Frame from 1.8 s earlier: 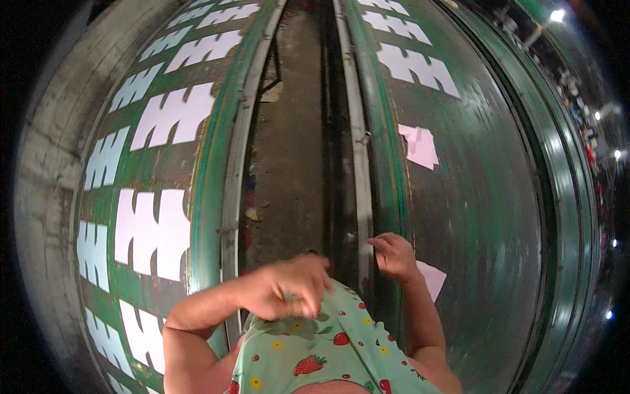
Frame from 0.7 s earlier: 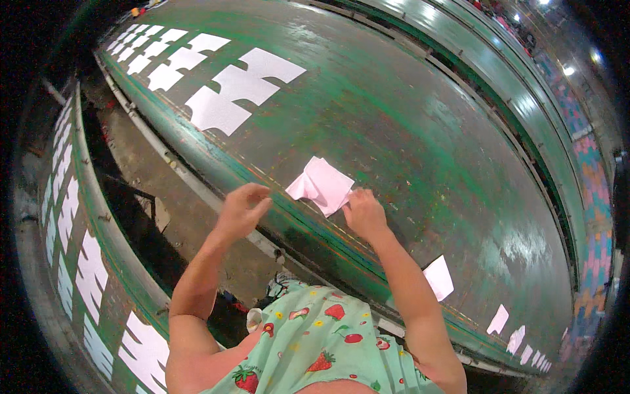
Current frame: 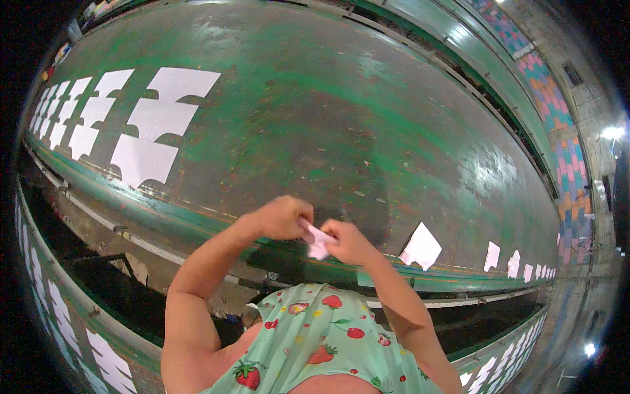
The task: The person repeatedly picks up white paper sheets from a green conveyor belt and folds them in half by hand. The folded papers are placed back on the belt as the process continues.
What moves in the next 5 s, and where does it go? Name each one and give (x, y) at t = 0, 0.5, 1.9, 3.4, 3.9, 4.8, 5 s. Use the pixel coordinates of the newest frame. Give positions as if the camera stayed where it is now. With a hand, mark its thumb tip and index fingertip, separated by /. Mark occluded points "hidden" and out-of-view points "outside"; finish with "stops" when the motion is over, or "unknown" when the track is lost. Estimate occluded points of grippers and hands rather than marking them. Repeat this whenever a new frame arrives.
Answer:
pale pink cut sheet: hidden hidden (396, 255) (276, 211) (277, 203) stops
pale pink cut sheet: (317, 239) (369, 260) stops
left hand: (301, 235)/(306, 224) (344, 271)/(358, 254) (342, 230)/(346, 220) (234, 178)/(232, 176) (234, 167)/(232, 165) (234, 169)/(231, 165) (234, 170)/(228, 151)
right hand: (327, 246)/(323, 238) (393, 255)/(396, 252) (429, 253)/(434, 254) (334, 223)/(335, 212) (330, 220)/(336, 205) stops

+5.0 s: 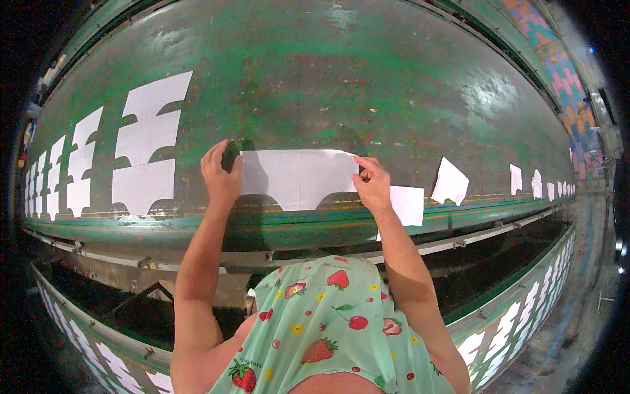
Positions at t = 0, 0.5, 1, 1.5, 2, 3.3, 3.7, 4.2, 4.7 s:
pale pink cut sheet: hidden hidden hidden (409, 205) (410, 213) (303, 121) stops
pale pink cut sheet: (407, 205) (407, 205) (407, 205) (407, 205) (407, 205) (407, 205) (407, 205) (402, 210) (429, 217)
left hand: (239, 159)/(227, 142) (333, 206)/(319, 163) (372, 219)/(383, 203) (394, 197)/(400, 188) (355, 214)/(350, 209) (302, 144)/(282, 107) (386, 169)/(383, 133) (385, 210)/(390, 204) (389, 210)/(383, 203)
right hand: (353, 177)/(355, 158) (358, 174)/(358, 155) (415, 198)/(421, 199) (417, 195)/(421, 195) (447, 182)/(451, 183) (359, 132)/(357, 113) (408, 185)/(413, 177) (415, 202)/(419, 202) (451, 198)/(455, 198)

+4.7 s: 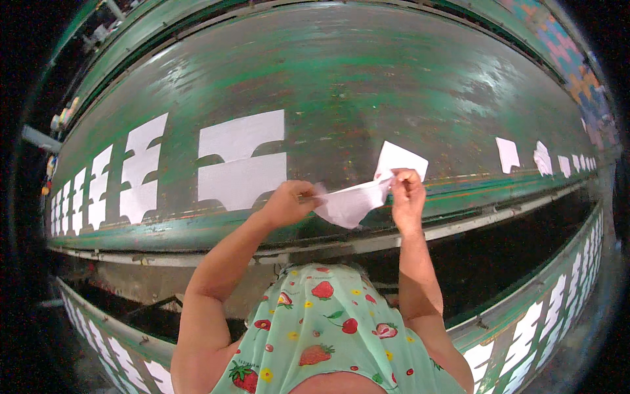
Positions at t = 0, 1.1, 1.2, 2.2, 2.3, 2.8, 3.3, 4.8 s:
pale pink cut sheet: (351, 204) (243, 110) (244, 109) (241, 100) stops
pale pink cut sheet: (402, 161) (402, 161) (402, 161) (402, 161) (402, 161) (396, 169) (404, 197) (478, 183)
left hand: (319, 204)/(315, 198) (208, 110)/(207, 109) (209, 108)/(208, 108) (295, 106)/(280, 83) (263, 105)/(247, 87) (252, 147)/(237, 125) (385, 195)/(384, 182) (459, 216)/(472, 193)
right hand: (392, 181)/(396, 181) (291, 109)/(287, 92) (292, 107)/(287, 90) (340, 105)/(340, 93) (369, 119)/(366, 108) (409, 165)/(416, 162) (403, 207)/(404, 193) (484, 178)/(488, 175)

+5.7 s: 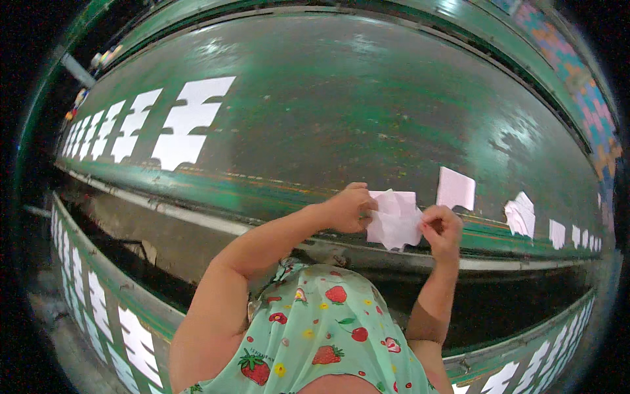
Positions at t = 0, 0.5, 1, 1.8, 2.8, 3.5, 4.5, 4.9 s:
pale pink cut sheet: (396, 223) (288, 215) (284, 164) (282, 156) (290, 158) stops
pale pink cut sheet: hidden hidden hidden hidden (398, 210) (334, 178) (300, 118) (299, 120)
left hand: (365, 221)/(373, 216) (243, 195)/(244, 197) (251, 143)/(248, 142) (318, 192)/(316, 154) (391, 203)/(394, 196) (280, 165)/(280, 169) (281, 121)/(269, 101) (364, 146)/(356, 117)
right hand: (419, 226)/(426, 223) (348, 217)/(348, 211) (337, 177)/(339, 163) (343, 174)/(345, 159) (412, 203)/(417, 203) (386, 177)/(387, 173) (351, 138)/(352, 123) (388, 167)/(390, 155)

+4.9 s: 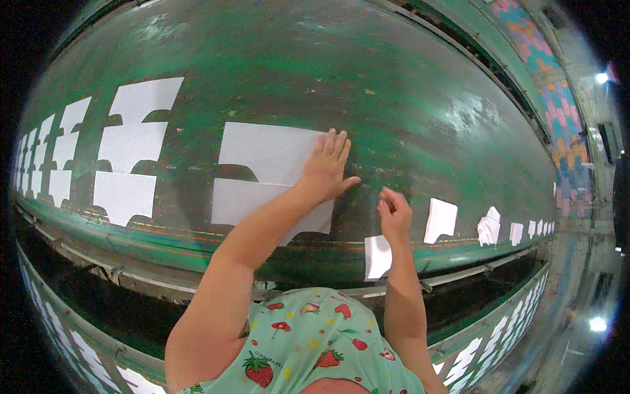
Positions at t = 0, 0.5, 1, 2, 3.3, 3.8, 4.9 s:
pale pink cut sheet: (377, 256) (384, 253) (404, 257) (285, 125) (285, 97) stops
left hand: (357, 178)/(347, 140) (365, 251)/(374, 242) (383, 256)/(381, 247) (232, 100)/(228, 100) (327, 120)/(316, 88) (339, 159)/(329, 125) (380, 212)/(376, 192)
right hand: (381, 202)/(384, 189) (396, 234)/(399, 235) (412, 236)/(416, 235) (334, 134)/(336, 118) (375, 170)/(381, 158) (386, 202)/(385, 195) (440, 204)/(441, 200)

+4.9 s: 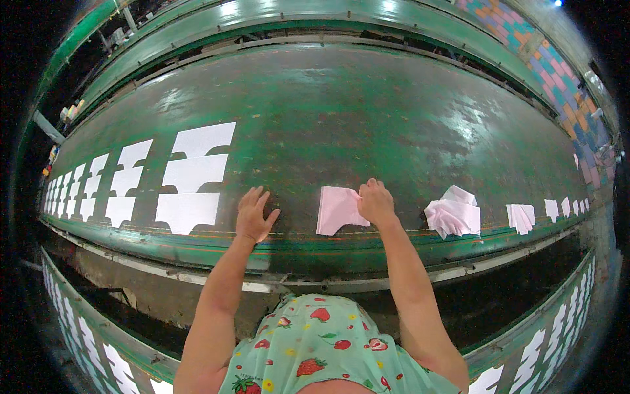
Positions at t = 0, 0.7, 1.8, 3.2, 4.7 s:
pale pink cut sheet: hidden hidden (417, 237) (322, 209) (323, 208)
folded stack of pale pink sheets: (341, 209) (389, 244) (407, 248) (407, 248) (414, 242)
left hand: (276, 211)/(266, 193) (272, 211)/(267, 193) (410, 234)/(413, 224) (273, 192)/(269, 192) (396, 235)/(396, 229)
right hand: (361, 197)/(363, 193) (411, 243)/(408, 232) (419, 234)/(422, 230) (368, 213)/(370, 199) (421, 230)/(423, 231)

